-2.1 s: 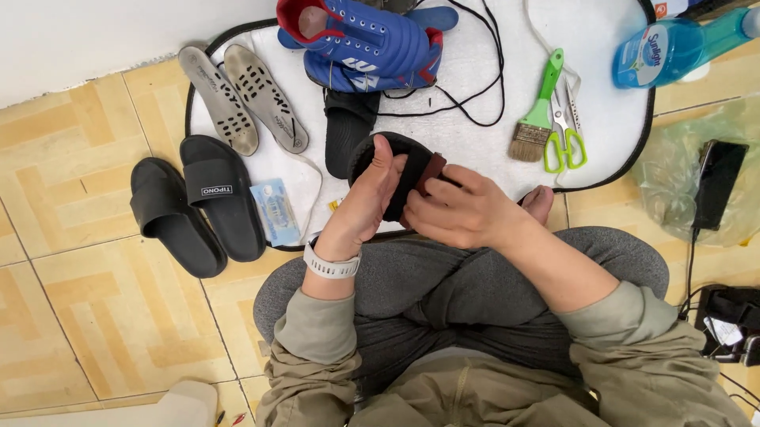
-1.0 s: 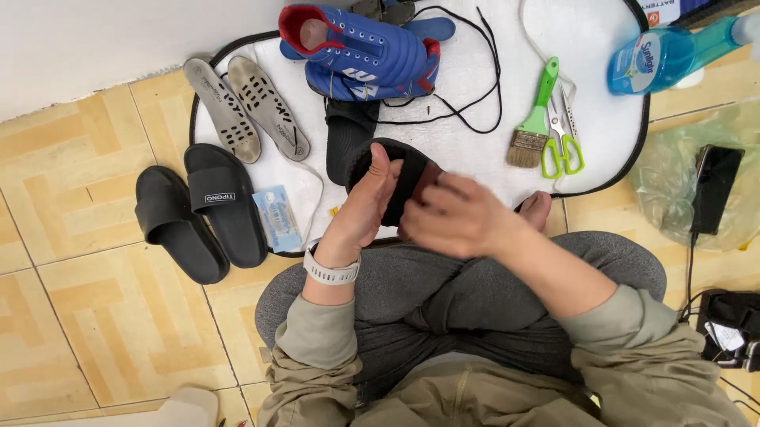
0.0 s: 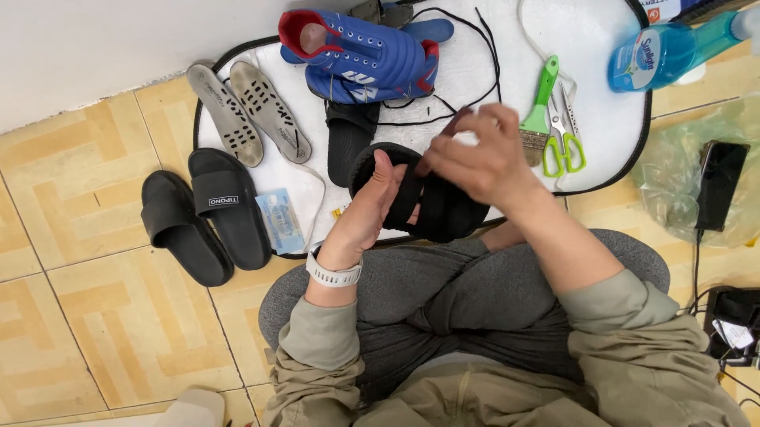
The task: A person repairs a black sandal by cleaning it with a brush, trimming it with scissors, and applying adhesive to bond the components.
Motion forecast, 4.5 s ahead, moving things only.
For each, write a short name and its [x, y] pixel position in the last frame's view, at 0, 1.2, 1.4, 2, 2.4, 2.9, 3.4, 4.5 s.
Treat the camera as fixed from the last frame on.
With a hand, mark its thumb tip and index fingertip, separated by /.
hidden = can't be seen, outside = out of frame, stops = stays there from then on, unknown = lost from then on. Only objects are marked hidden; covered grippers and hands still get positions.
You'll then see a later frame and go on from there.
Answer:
black multi-strap sandal: [422, 199] [428, 176] [442, 135] [456, 119] [427, 124] [413, 102] [408, 103] [410, 115]
folded brown sandpaper: [442, 140] [516, 122] [512, 145] [444, 202] [455, 165] [426, 154] [445, 150] [458, 135]
left hand: [378, 155]/[424, 157] [382, 154]/[419, 146] [369, 168]/[397, 128] [422, 233]/[416, 143] [399, 216]/[401, 137] [336, 208]/[368, 123] [309, 195]/[355, 122] [332, 203]/[361, 135]
right hand: [420, 157]/[426, 157] [525, 115]/[517, 117] [515, 148]/[517, 150] [452, 190]/[447, 189] [476, 153]/[463, 163] [440, 136]/[431, 151] [463, 135]/[446, 143] [487, 118]/[462, 129]

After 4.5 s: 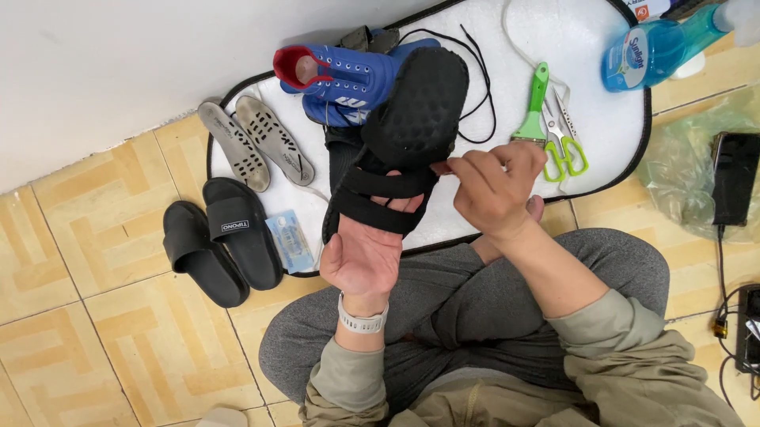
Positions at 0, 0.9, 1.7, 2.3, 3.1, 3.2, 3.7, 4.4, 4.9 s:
black multi-strap sandal: [398, 148] [395, 147] [382, 152] [376, 155] [401, 209] [407, 215] [402, 210] [413, 225] [405, 225]
folded brown sandpaper: [442, 167] [416, 191] [429, 182] [398, 190] [417, 222] [421, 198] [427, 205] [432, 189] [414, 225]
left hand: [328, 238]/[353, 169] [354, 230]/[359, 166] [362, 242]/[345, 173] [405, 247]/[361, 179] [417, 252]/[415, 211] [412, 255]/[415, 210] [366, 203]/[404, 203] [382, 191]/[410, 203] [374, 203]/[415, 224]
right hand: [467, 151]/[445, 161] [433, 173]/[414, 187] [446, 163]/[429, 174] [415, 173]/[395, 180] [402, 218]/[412, 217] [421, 183]/[425, 185] [424, 192]/[417, 224] [427, 170]/[431, 181] [404, 211]/[409, 216]

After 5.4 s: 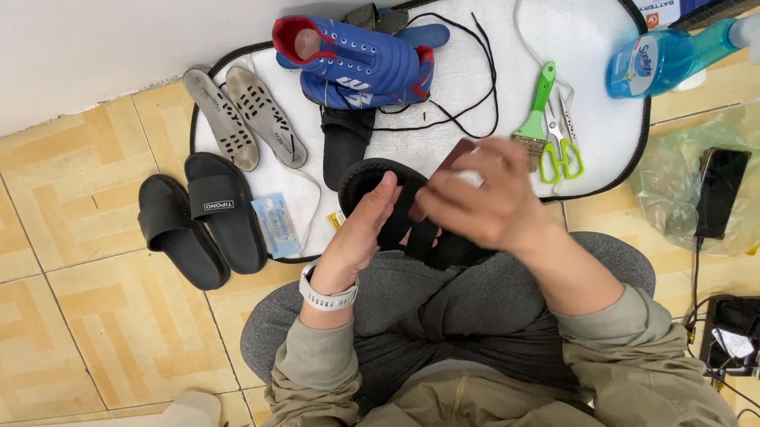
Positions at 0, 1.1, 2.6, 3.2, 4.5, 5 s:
black multi-strap sandal: [418, 221] [426, 224] [420, 217] [417, 214] [419, 210] [423, 177]
folded brown sandpaper: [444, 172] [437, 164] [429, 173] [425, 176] [461, 125] [457, 182]
left hand: [384, 180]/[419, 188] [385, 175]/[427, 187] [382, 167]/[418, 179] [377, 169]/[424, 190] [376, 170]/[421, 190] [406, 168]/[402, 150]
right hand: [411, 200]/[424, 201] [424, 154]/[437, 158] [414, 156]/[432, 164] [414, 161]/[428, 167] [486, 107]/[467, 112] [452, 174]/[455, 173]

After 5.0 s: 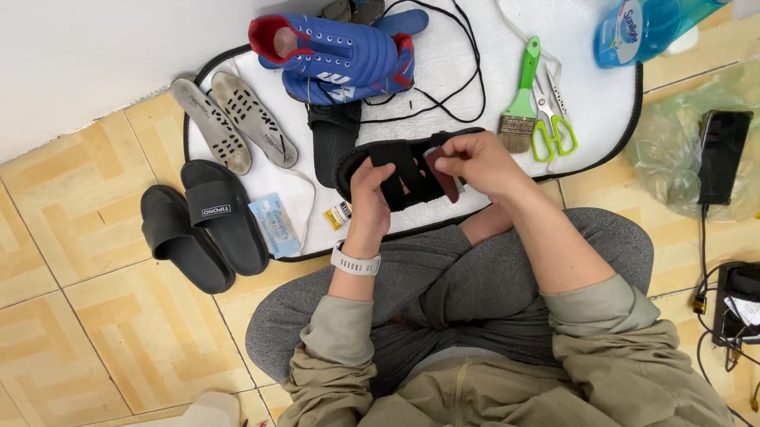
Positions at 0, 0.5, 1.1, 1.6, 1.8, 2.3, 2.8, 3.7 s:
black multi-strap sandal: [410, 171] [413, 164] [406, 208] [398, 208] [391, 207] [390, 202] [397, 190] [434, 215]
folded brown sandpaper: [443, 173] [433, 193] [415, 192] [414, 182] [405, 191] [431, 155] [433, 163] [455, 143]
left hand: [391, 163]/[387, 145] [381, 159]/[419, 157] [367, 164]/[428, 182] [360, 185]/[424, 194] [363, 186]/[422, 192] [355, 193]/[415, 188] [409, 208]/[411, 208] [429, 215]/[444, 206]
right hand: [436, 165]/[440, 164] [423, 182]/[429, 181] [424, 165]/[420, 179] [417, 174]/[419, 170] [385, 227]/[389, 224] [443, 128]/[432, 149] [438, 144]/[432, 157] [459, 131]/[458, 139]

